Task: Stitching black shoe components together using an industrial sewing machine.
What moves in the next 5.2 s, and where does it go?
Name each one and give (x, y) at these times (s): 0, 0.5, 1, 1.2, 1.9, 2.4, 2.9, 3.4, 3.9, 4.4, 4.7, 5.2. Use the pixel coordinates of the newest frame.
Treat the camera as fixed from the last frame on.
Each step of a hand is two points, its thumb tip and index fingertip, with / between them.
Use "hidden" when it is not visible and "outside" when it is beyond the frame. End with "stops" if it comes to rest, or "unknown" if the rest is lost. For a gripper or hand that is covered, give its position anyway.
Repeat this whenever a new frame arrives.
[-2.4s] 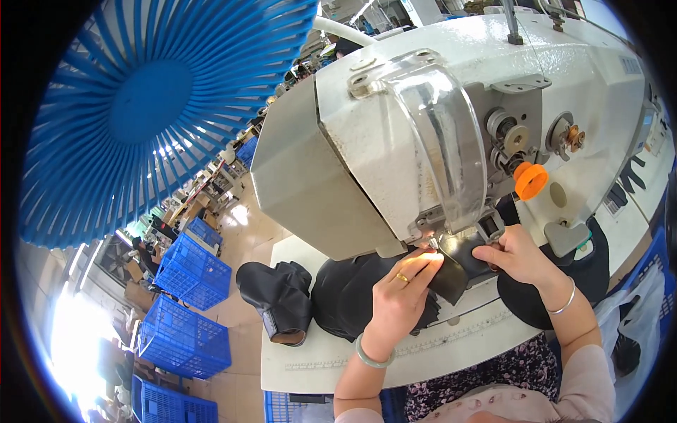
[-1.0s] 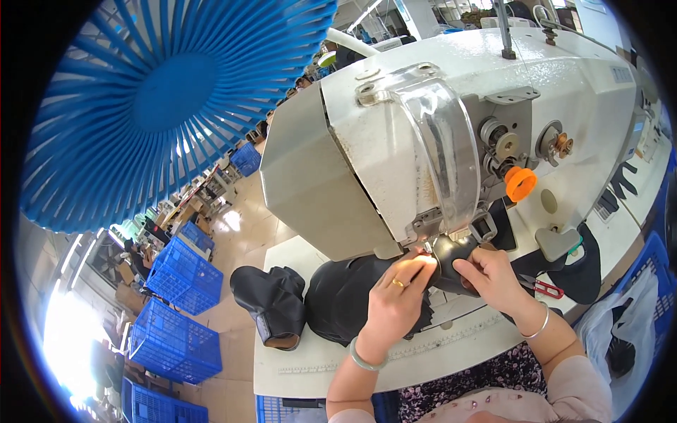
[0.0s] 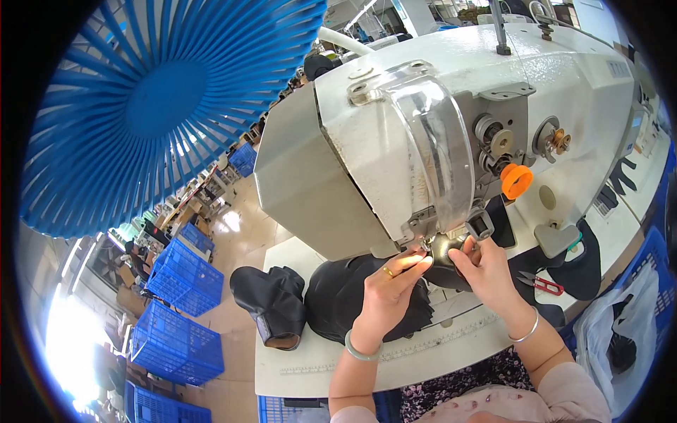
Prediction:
black leather shoe upper: (446, 269) (446, 270) (448, 273) (448, 272) (452, 268) (455, 264) (456, 259) (457, 260) (455, 266) (456, 263) (457, 260) (458, 257)
right hand: (451, 255)/(467, 255) (451, 250)/(469, 247) (449, 244)/(464, 242) (451, 245)/(466, 245) (450, 238)/(466, 239) (450, 242)/(463, 232) (450, 245)/(464, 236) (443, 246)/(472, 235) (445, 247)/(468, 244) (445, 245)/(467, 239) (443, 244)/(455, 233) (445, 241)/(444, 222)

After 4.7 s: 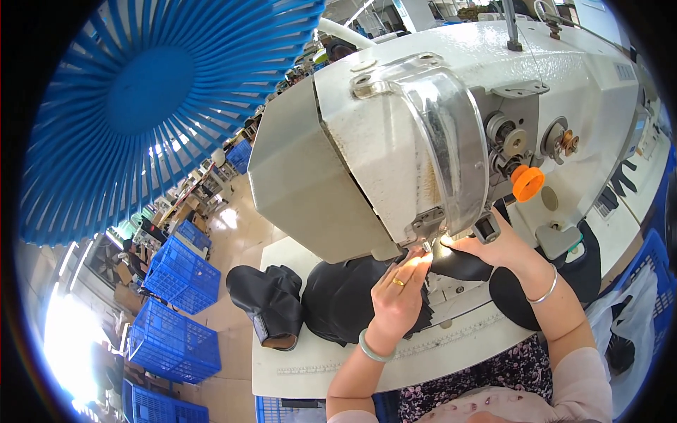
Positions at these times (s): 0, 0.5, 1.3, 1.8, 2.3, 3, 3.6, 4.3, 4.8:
black leather shoe upper: (458, 261) (459, 258) (457, 252) (456, 250) (457, 249) (464, 243) (468, 248) (483, 285) (471, 319)
left hand: (415, 273)/(427, 258) (416, 271)/(426, 262) (418, 273)/(426, 262) (419, 272)/(428, 261) (417, 269)/(426, 259) (413, 264)/(420, 259) (413, 264)/(420, 258) (474, 323)/(476, 294) (449, 371)/(450, 330)
right hand: (444, 245)/(456, 233) (446, 241)/(445, 222) (456, 229)/(455, 222) (453, 225)/(460, 226) (454, 223)/(460, 224) (449, 211)/(454, 212) (450, 210)/(453, 210) (515, 344)/(515, 334) (505, 343)/(497, 316)

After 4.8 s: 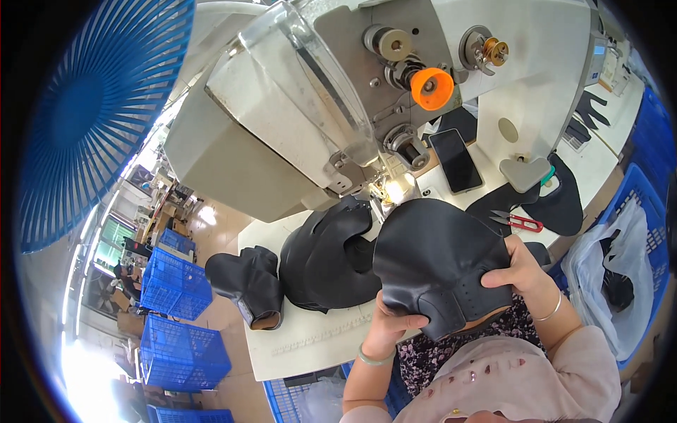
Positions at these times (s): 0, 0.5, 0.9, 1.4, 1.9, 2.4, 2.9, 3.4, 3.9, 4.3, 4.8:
black leather shoe upper: (442, 264) (436, 280) (437, 284) (359, 299) (389, 287) (376, 329) (379, 323) (374, 319) (256, 299) (248, 283) (255, 279)
red thread snips: (518, 221) (518, 221) (518, 221) (509, 215) (508, 208) (424, 315) (428, 321) (472, 241) (514, 215) (510, 215) (518, 220)
left hand: (429, 323)/(422, 279) (426, 319)/(416, 292) (420, 328)/(410, 295) (323, 347)/(326, 307) (405, 315)/(396, 293) (384, 344)/(368, 338) (394, 340)/(376, 339) (373, 352)/(353, 337) (255, 350)/(251, 343) (289, 317)/(250, 298) (285, 310)/(248, 292)
right hand: (483, 286)/(470, 258) (459, 289)/(459, 266) (457, 286)/(452, 275) (517, 222)/(515, 211) (515, 206)/(512, 204) (433, 324)/(432, 293) (434, 333)/(436, 308) (470, 247)/(475, 237) (518, 220)/(521, 208) (521, 219)/(521, 207) (627, 231)/(628, 228)

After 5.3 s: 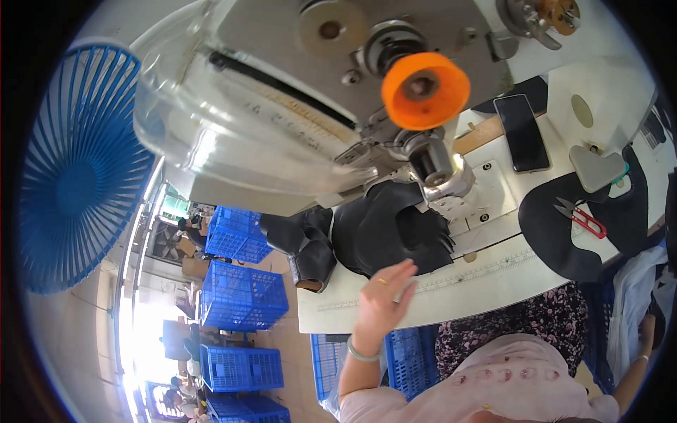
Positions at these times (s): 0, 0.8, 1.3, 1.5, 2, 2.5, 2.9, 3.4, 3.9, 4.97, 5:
white plastic bag: (635, 301) (652, 311) hidden hidden hidden hidden hidden hidden hidden hidden hidden
left hand: (413, 286)/(413, 270) (494, 321)/(528, 287) (497, 313)/(523, 282) (489, 309)/(515, 282) (482, 312)/(507, 287) (490, 309)/(512, 287) (508, 316)/(535, 290) (642, 241)/(659, 203) (637, 233)/(646, 219) (581, 303)/(595, 302) (581, 304)/(594, 302)
right hand: (660, 295)/(659, 296) (635, 338)/(634, 338) unknown

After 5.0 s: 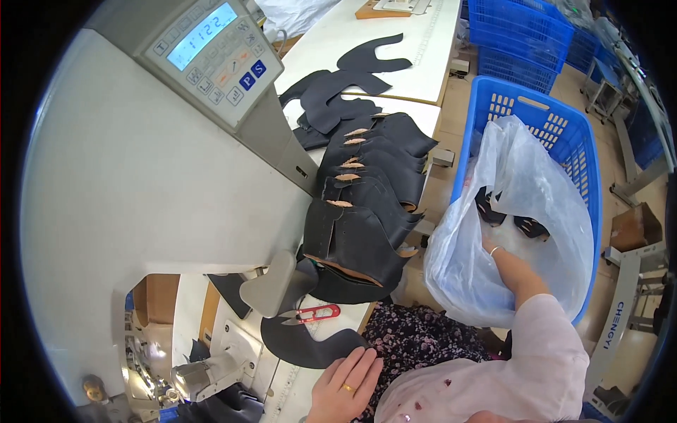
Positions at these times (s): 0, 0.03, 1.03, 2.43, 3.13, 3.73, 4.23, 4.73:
black leather shoe piece with tan lining: hidden hidden (381, 338) (282, 391) (213, 395) (208, 390) stops
black U-shaped leather piece: hidden hidden hidden (202, 419) (214, 403) outside outside outside
left hand: (367, 373)/(379, 363) (367, 373)/(379, 363) (378, 376)/(376, 380) outside/(299, 413) (215, 376)/(200, 364) (213, 408)/(196, 401) (219, 399)/(198, 392) (215, 399)/(195, 391)
right hand: (477, 236)/(478, 234) (477, 238)/(478, 237) (386, 312)/(364, 300) (303, 392)/(266, 339) (223, 391)/(203, 398) (228, 393)/(200, 395) (218, 389)/(199, 393) (212, 385)/(195, 393)

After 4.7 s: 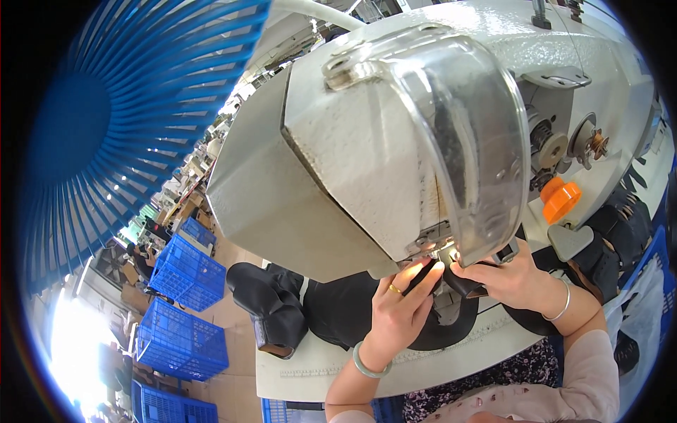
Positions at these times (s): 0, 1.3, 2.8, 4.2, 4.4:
black leather shoe piece with tan lining: (468, 275) (482, 269) (458, 277) (449, 276) (450, 276)
left hand: (426, 292)/(440, 266) (422, 292)/(439, 266) (415, 285)/(434, 264) stops
right hand: (475, 274)/(460, 266) (474, 333)/(485, 289) (453, 262)/(460, 303) (457, 255)/(475, 255) (457, 254)/(475, 251)

